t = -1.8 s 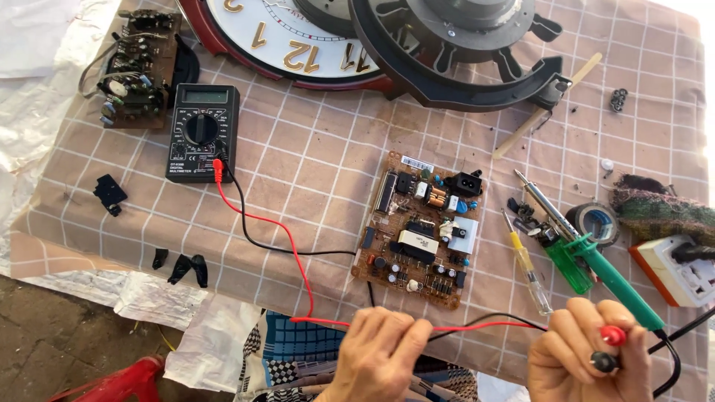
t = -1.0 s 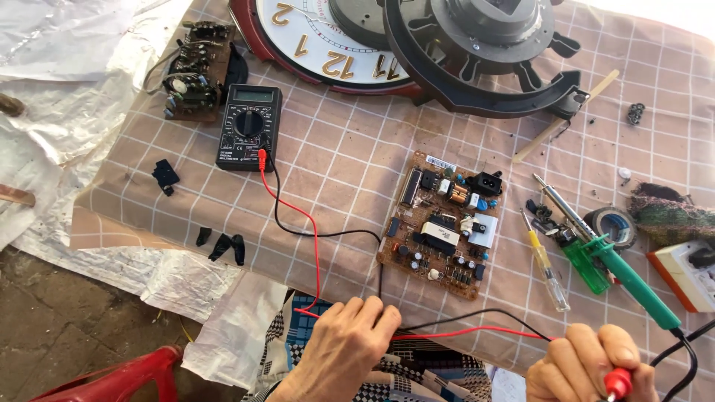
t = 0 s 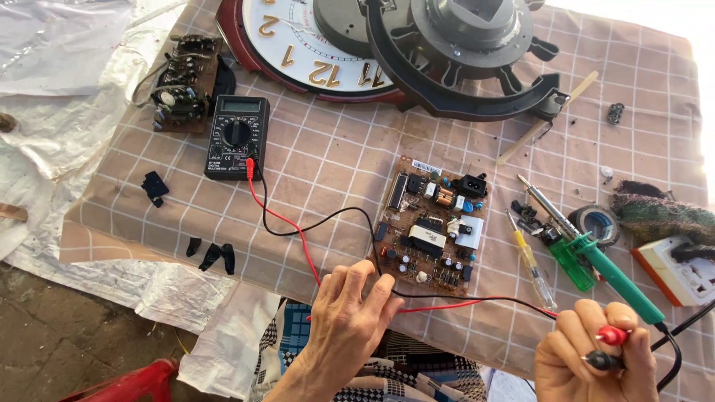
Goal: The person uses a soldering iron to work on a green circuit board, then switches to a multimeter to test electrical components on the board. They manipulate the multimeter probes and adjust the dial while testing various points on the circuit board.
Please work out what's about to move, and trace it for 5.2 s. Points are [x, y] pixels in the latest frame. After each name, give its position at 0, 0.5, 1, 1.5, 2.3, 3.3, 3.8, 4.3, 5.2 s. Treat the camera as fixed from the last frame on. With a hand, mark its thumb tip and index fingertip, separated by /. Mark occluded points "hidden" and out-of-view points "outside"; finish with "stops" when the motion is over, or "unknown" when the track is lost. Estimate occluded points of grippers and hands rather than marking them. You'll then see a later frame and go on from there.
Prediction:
brown circuit board with white transformer and heatsink: [431, 227] [431, 227] [427, 219] [431, 220] [428, 218] [412, 207] [416, 211] [433, 214] [424, 205]
pair of red and black test probes with leads: [606, 347] [573, 288] [536, 232] [526, 234] [530, 241] [547, 251] [548, 251] [528, 232] [484, 204]
left hand: [403, 294]/[389, 278] [393, 237]/[390, 219] [413, 241]/[413, 220] [417, 208]/[432, 211] [425, 200]/[425, 205] [404, 169]/[388, 164] [356, 182]/[352, 175] [380, 227]/[372, 215] [405, 193]/[412, 202]
right hand: [639, 331]/[622, 325] [604, 279]/[589, 277] [547, 220]/[544, 221] [530, 222]/[529, 222] [531, 227]/[528, 224] [553, 239]/[548, 237] [551, 238]/[546, 236] [520, 214]/[514, 219] [471, 188]/[469, 194]

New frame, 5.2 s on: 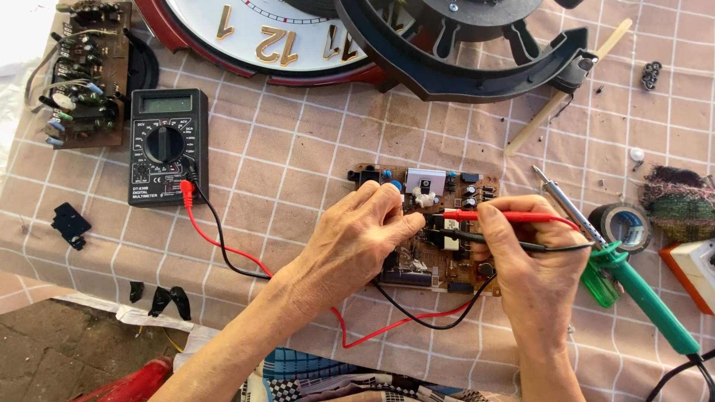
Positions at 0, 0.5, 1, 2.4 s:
pair of red and black test probes with leads: [503, 229] [486, 225] [482, 225] [479, 238]
left hand: [397, 214]/[407, 226] [400, 213]/[413, 222] [392, 215]/[416, 220] [208, 178]/[108, 128]
right hand: [484, 205]/[482, 214] [470, 198]/[466, 214] [471, 200]/[465, 215] [471, 211]/[466, 218]

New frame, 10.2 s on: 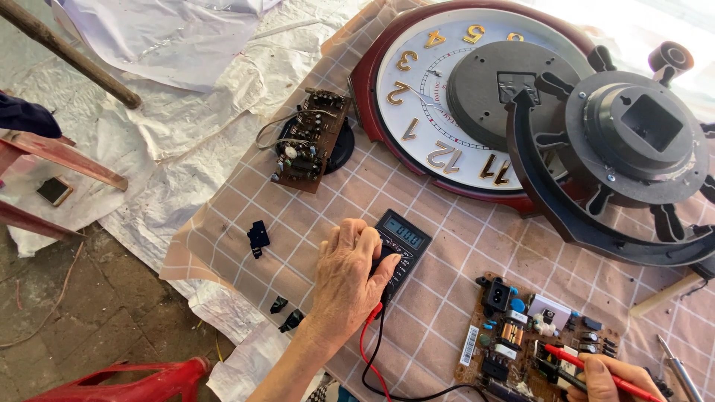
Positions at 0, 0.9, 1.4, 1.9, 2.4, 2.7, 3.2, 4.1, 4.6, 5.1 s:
left hand: [397, 260]/[374, 260] [384, 247]/[375, 266] [394, 268]/[379, 265] [393, 263]/[386, 268] [394, 263]/[390, 267] [395, 262]/[389, 267] [395, 263]/[388, 267] [376, 249]/[380, 255] [395, 268]/[396, 252] [394, 263]/[398, 251]

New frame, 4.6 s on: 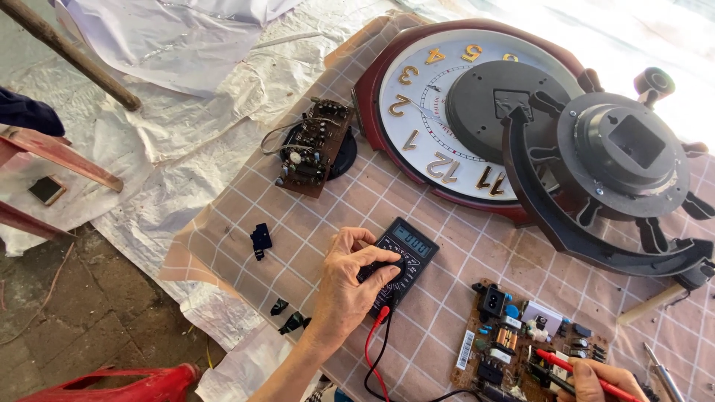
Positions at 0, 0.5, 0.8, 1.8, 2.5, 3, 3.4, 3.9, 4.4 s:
pair of red and black test probes with leads: [582, 380] [581, 379] [582, 377] [586, 388] outside outside outside outside outside
left hand: [399, 272]/[400, 256] [398, 268]/[402, 255] [398, 267]/[403, 256] [379, 281]/[401, 277] unknown

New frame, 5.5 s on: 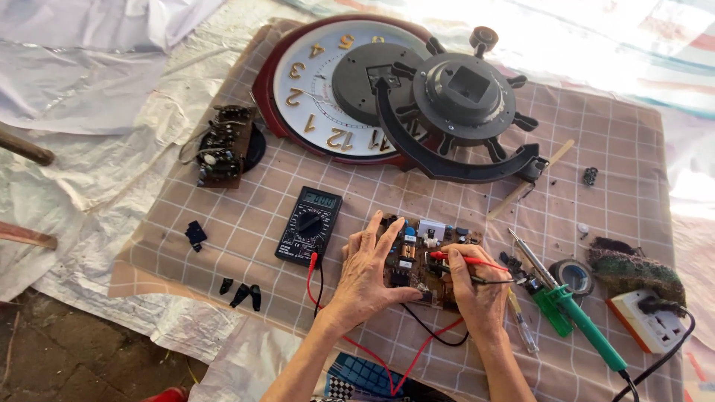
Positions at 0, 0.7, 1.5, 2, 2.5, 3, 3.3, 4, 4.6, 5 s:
pair of red and black test probes with leads: [465, 267] [469, 255] [462, 247] stops
right hand: [455, 251]/[443, 254] [460, 239]/[451, 240] [452, 231]/[445, 238] [452, 231]/[445, 238] [452, 230]/[444, 238] [451, 231]/[445, 240] [450, 233]/[444, 238] stops

